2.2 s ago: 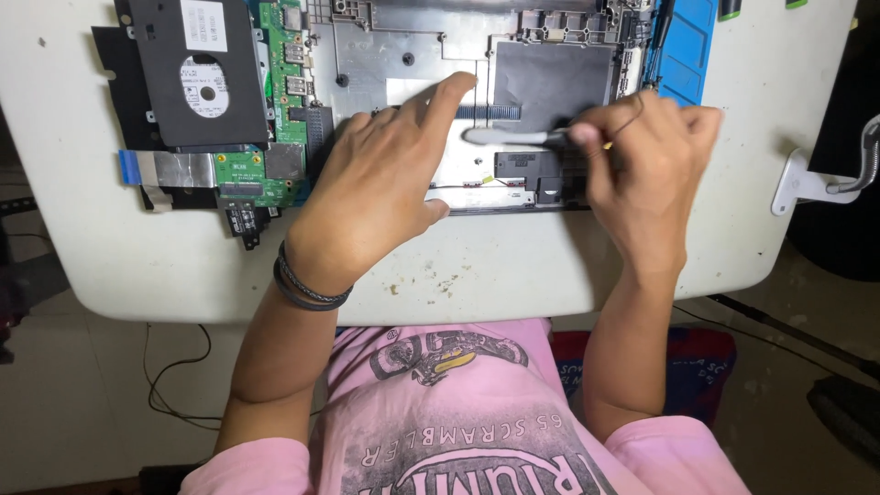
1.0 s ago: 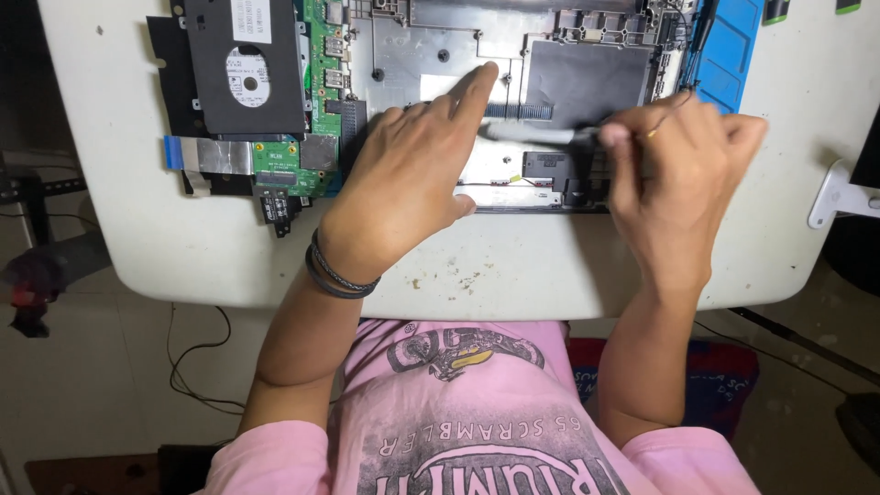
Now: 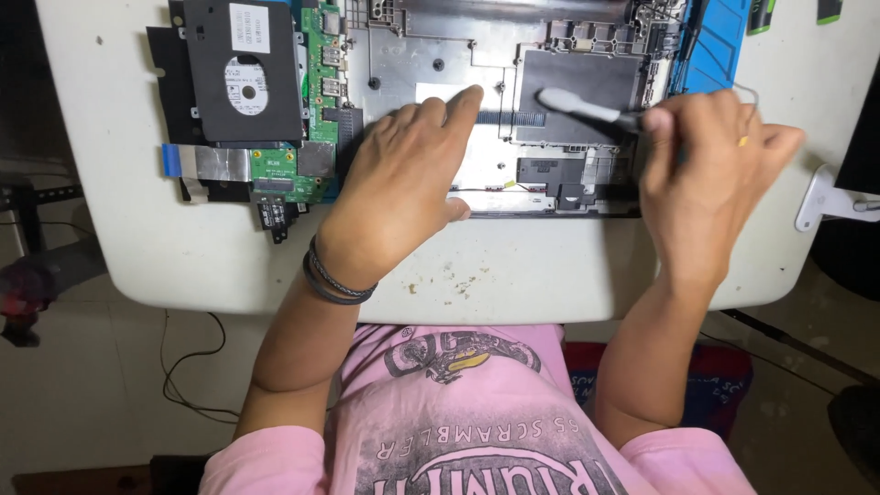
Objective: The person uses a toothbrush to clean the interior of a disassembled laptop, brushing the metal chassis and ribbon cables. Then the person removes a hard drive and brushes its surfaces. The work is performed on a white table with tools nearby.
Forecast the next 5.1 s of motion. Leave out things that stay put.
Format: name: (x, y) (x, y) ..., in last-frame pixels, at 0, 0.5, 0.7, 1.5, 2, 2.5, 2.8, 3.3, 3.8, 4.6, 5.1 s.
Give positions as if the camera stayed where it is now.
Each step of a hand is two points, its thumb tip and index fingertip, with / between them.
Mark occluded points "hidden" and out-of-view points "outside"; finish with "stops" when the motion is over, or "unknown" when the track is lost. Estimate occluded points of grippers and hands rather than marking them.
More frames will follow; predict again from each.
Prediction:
white and gray toothbrush: (605, 113) (581, 132) (579, 128) (564, 128) (578, 119) (579, 61) (537, 52) (593, 142) (599, 135) (620, 121) (547, 129)
left hand: (454, 215)/(469, 107) (459, 213)/(474, 135) (457, 212)/(472, 136) (457, 210)/(464, 144) (455, 211)/(453, 154) (454, 207)/(457, 154) (454, 210)/(456, 155) (455, 207)/(465, 145) (461, 208)/(463, 149) (463, 209)/(463, 150) (461, 211)/(493, 45)
right hand: (663, 102)/(664, 126) (617, 124)/(618, 136) (623, 116)/(622, 132) (607, 113)/(608, 138) (626, 110)/(622, 133) (642, 51)/(634, 79) (584, 33)/(596, 66) (631, 132)/(636, 154) (640, 120)/(641, 143) (674, 113)/(665, 133) (591, 114)/(594, 133)

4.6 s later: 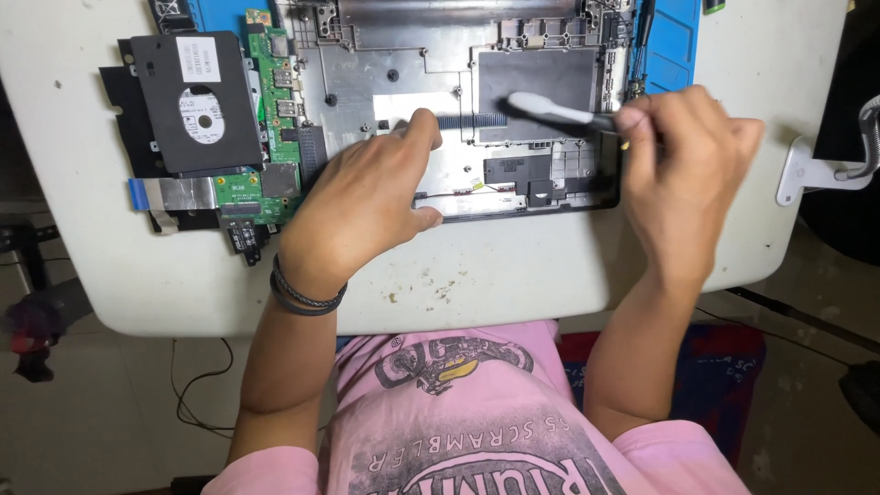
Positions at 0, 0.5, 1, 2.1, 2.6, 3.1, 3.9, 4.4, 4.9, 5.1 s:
white and gray toothbrush: (580, 117) (506, 132) (553, 123) (566, 137) (535, 137) (504, 143) (568, 119) (522, 108) stops
left hand: (432, 218)/(425, 159) (429, 220)/(439, 55) (430, 221)/(435, 69) (431, 222)/(432, 89) (430, 223)/(430, 89) (424, 223)/(430, 59) (425, 223)/(427, 70) (426, 223)/(431, 77) (426, 237)/(435, 72) (421, 230)/(429, 86)
right hand: (632, 105)/(625, 126) (546, 114)/(552, 132) (588, 102)/(604, 122) (612, 121)/(615, 141) (575, 121)/(583, 138) (545, 128)/(549, 139) (622, 115)/(617, 138) (568, 96)/(566, 117) (556, 94)/(564, 111) (556, 93)/(564, 114)

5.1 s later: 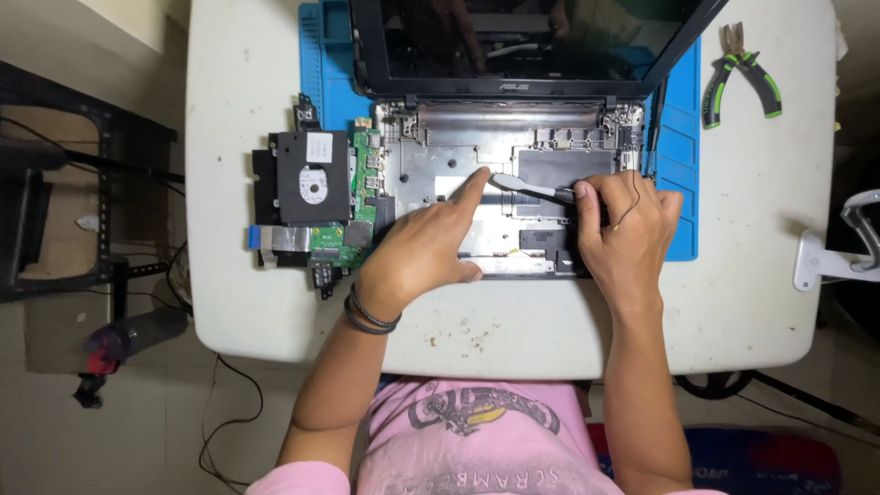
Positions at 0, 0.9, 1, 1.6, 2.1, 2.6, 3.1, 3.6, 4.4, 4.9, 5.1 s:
white and gray toothbrush: (547, 191) (525, 183) (498, 159) (459, 158) (459, 159) (462, 158) (535, 132) (613, 89) (555, 109) (533, 120) (532, 121)
laptop hard drive: (314, 176) (314, 176) (314, 176) (313, 169) (318, 171) (303, 169) (430, 170) (485, 136) (465, 120) (452, 135) (459, 136)
left hand: (466, 281)/(480, 172) (470, 279)/(477, 195) (468, 276)/(473, 191) (354, 196)/(289, 144) (351, 197)/(283, 134) (320, 189)/(262, 149) (391, 185)/(417, 128) (450, 130)/(508, 106) (446, 137)/(454, 90) (439, 143)/(438, 76) (450, 142)/(443, 77)
right hand: (579, 182)/(586, 197) (562, 171)/(546, 182) (538, 149)/(521, 159) (498, 146)/(496, 155) (498, 147)/(496, 156) (498, 147)/(501, 163) (568, 135)/(542, 137) (608, 129)/(584, 118) (568, 136)/(560, 132) (554, 145)/(553, 119) (553, 144)/(552, 119)

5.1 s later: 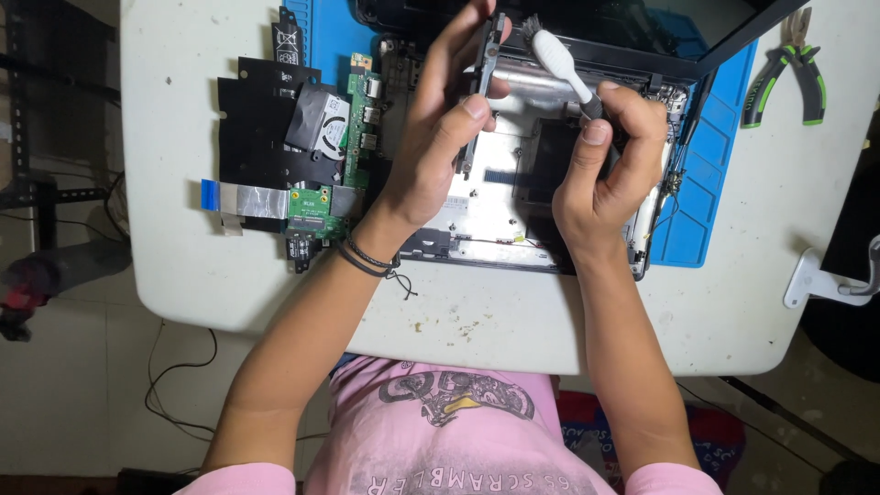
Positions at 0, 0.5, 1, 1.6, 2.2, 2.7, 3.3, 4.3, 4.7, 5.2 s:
white and gray toothbrush: (582, 91) (582, 100) (600, 82) (615, 119) (582, 119) (604, 109) (592, 118) (616, 67) (597, 80) (544, 104)
laptop hard drive: (478, 94) (478, 74) (501, 97) (523, 99) (517, 92) (508, 95) (515, 90) (506, 107) (511, 116) (520, 125)
left hand: (477, 103)/(476, 12) (485, 110)/(474, 8) (497, 97)/(507, 69) (523, 110)/(535, 78) (512, 107)/(526, 70) (511, 108)/(520, 78) (510, 104)/(523, 68) (507, 107)/(503, 40) (515, 111)/(516, 49) (520, 116)/(522, 59)
right hand: (604, 126)/(605, 92) (609, 130)/(609, 103) (632, 112)/(623, 87) (660, 134)/(630, 106) (629, 127)/(618, 105) (647, 120)/(645, 99) (631, 132)/(629, 104) (653, 83)/(644, 74) (629, 92)/(619, 87) (584, 107)/(582, 95)

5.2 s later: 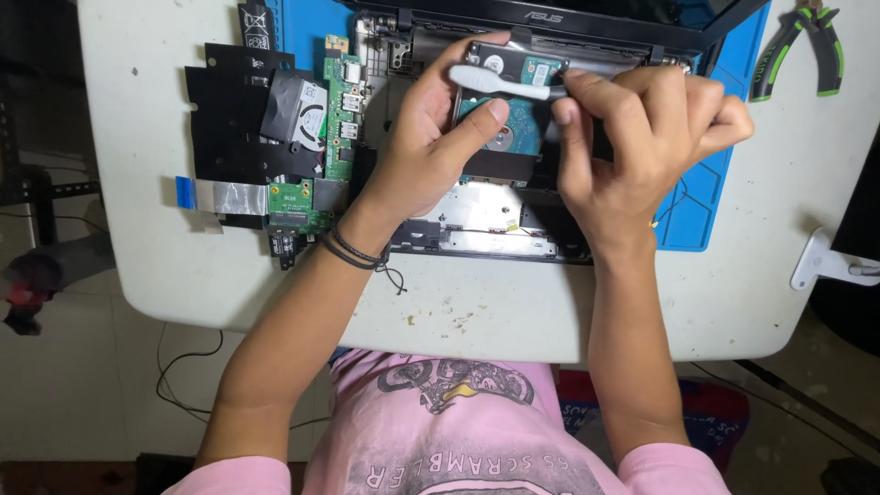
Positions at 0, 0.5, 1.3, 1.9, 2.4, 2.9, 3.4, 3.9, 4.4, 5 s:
white and gray toothbrush: (529, 91) (586, 65) (552, 86) (615, 68) (580, 86) (561, 106) (590, 85) (536, 115) (591, 75) (594, 81)
laptop hard drive: (506, 113) (498, 108) (496, 109) (484, 101) (492, 106) stops
left hand: (505, 104)/(506, 40) (500, 102)/(501, 37) (485, 112)/(496, 36) (471, 106)/(481, 30) (484, 109)/(492, 38) (478, 112)/(490, 40) (470, 123)/(490, 37) stops
right hand: (571, 93)/(571, 79) (626, 73)/(623, 66) (602, 88)/(598, 81) (660, 77)/(651, 78) (626, 80)/(618, 83) (606, 99)/(605, 100) (637, 81)/(631, 82) (575, 107)/(573, 104) (635, 78)/(630, 69) (640, 80)/(634, 74)

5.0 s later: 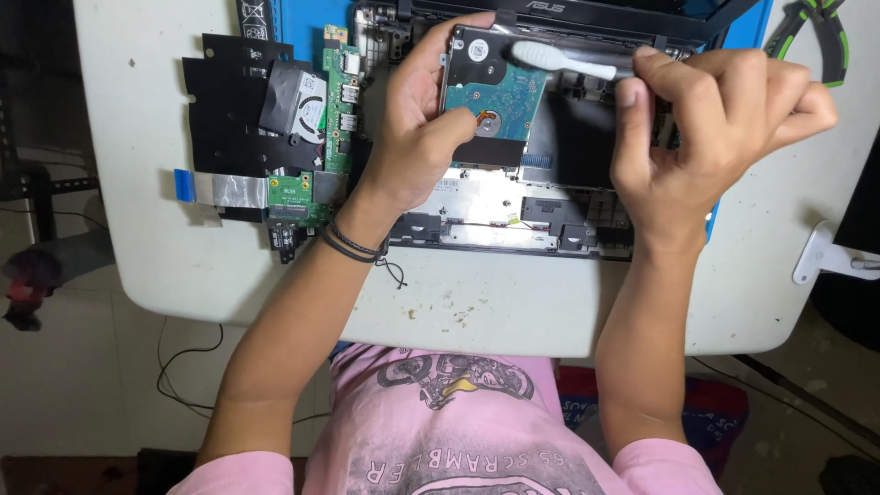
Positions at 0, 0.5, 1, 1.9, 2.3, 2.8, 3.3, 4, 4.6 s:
white and gray toothbrush: (597, 70) (530, 100) (555, 93) (568, 92) (559, 83) (557, 104) (553, 93) (530, 103) (604, 65)
left hand: (470, 119)/(496, 27) (473, 122)/(498, 26) (467, 119)/(487, 21) (474, 113)/(492, 23) (476, 101)/(487, 21) (474, 107)/(492, 27) (462, 121)/(487, 22) (467, 119)/(490, 24) (483, 89)/(484, 24)
right hand: (644, 69)/(638, 62) (569, 93)/(571, 90) (595, 85)/(601, 89) (605, 89)/(613, 90) (604, 78)/(606, 83) (601, 95)/(596, 92) (594, 87)/(600, 87) (563, 96)/(572, 95) (641, 72)/(637, 69)

